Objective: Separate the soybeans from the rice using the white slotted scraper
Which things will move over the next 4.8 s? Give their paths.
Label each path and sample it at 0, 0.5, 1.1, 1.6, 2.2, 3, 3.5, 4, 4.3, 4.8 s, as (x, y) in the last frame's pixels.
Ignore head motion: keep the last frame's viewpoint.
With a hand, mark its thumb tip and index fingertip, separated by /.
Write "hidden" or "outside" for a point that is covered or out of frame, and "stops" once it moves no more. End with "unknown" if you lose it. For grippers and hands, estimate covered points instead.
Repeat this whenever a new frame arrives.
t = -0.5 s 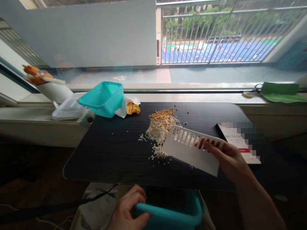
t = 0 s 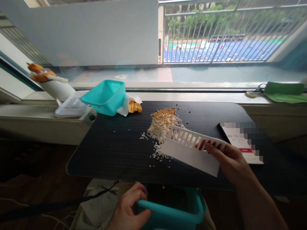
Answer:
white slotted scraper: (193, 150) (160, 165) (183, 169) (202, 152) (189, 146) (192, 149) (184, 142) (191, 147) (187, 144) (195, 151)
teal plastic tub: (170, 207) (149, 205) (162, 208) stops
left hand: (144, 209)/(146, 213) (131, 202)/(129, 207) (139, 206)/(139, 211) stops
right hand: (205, 143)/(201, 144) (172, 166)/(165, 167) (192, 173)/(187, 170) (211, 155)/(208, 150) (199, 148)/(196, 144) (202, 144)/(198, 143) (195, 135)/(192, 137) (203, 138)/(200, 140) (198, 135)/(195, 138) (205, 141)/(201, 143)

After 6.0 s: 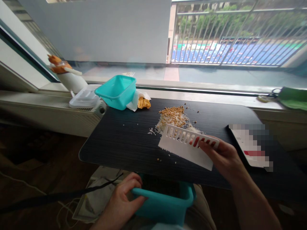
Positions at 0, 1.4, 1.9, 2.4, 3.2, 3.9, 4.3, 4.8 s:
white slotted scraper: (188, 146) (204, 146) (202, 147) (201, 163) (193, 146) (180, 167) (185, 157) (208, 142)
teal plastic tub: (163, 199) (169, 199) (169, 200) (171, 201) (157, 197) (160, 197) (169, 200) (170, 198)
left hand: (141, 193)/(140, 198) (146, 195)/(146, 199) (146, 195)/(147, 198) (147, 195)/(147, 200) (138, 192)/(136, 197) (139, 192)/(138, 197) (146, 196)/(145, 199) (147, 194)/(146, 199)
right hand: (199, 143)/(194, 142) (214, 146)/(210, 142) (212, 148)/(207, 144) (214, 164)/(209, 160) (202, 148)/(198, 144) (193, 168)/(186, 168) (197, 159)/(191, 154) (219, 146)/(214, 140)

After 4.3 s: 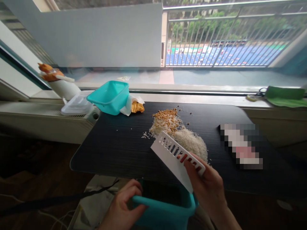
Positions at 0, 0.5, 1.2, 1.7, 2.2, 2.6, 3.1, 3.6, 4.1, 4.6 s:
white slotted scraper: (177, 160) (199, 144) (193, 154) (179, 152) (175, 170) (191, 149) (187, 150) (196, 155) (192, 171) (190, 169)
teal plastic tub: (164, 205) (165, 204) (165, 205) (159, 203) (156, 204) (157, 203) (157, 204) stops
right hand: (188, 161)/(183, 157) (208, 147)/(205, 141) (203, 156)/(199, 151) (189, 152)/(184, 149) (187, 166)/(180, 166) (198, 149)/(194, 146) (196, 151)/(192, 149) (205, 156)/(201, 151) (203, 167)/(200, 162) (202, 173)/(196, 167)

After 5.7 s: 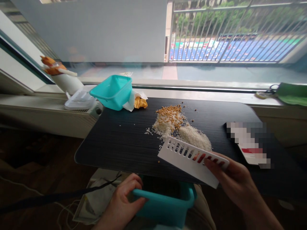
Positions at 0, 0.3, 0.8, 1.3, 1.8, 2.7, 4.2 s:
white slotted scraper: (192, 161) (194, 180) (205, 143) (204, 144) (202, 150) (200, 154) (156, 158)
teal plastic tub: (164, 200) (163, 200) (162, 199) (162, 199) (162, 200) (162, 200) (143, 194)
left hand: (142, 195)/(140, 200) (143, 193)/(140, 200) (141, 194)/(139, 200) (140, 194)/(139, 199) (140, 193)/(140, 199) (141, 194)/(140, 200) (124, 189)/(123, 195)
right hand: (204, 160)/(199, 157) (209, 173)/(203, 168) (216, 137)/(213, 138) (217, 138)/(212, 140) (214, 142)/(210, 144) (213, 147)/(208, 147) (167, 161)/(161, 161)

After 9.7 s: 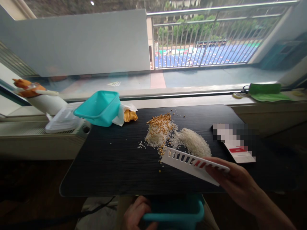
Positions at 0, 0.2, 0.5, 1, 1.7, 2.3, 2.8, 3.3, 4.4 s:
white slotted scraper: (194, 166) (192, 170) (192, 169) (156, 179) (197, 160) (193, 159) (194, 162) (192, 159) (169, 163)
teal plastic tub: hidden (173, 213) (173, 214) (148, 214) (166, 214) (166, 215) (166, 215) (166, 215) (163, 216)
right hand: (207, 169)/(198, 163) (204, 170)/(196, 165) (203, 169)/(195, 164) (168, 181)/(159, 181) (207, 160)/(200, 156) (203, 158)/(197, 155) (204, 160)/(197, 155) (202, 158)/(195, 155) (180, 166)/(171, 163)

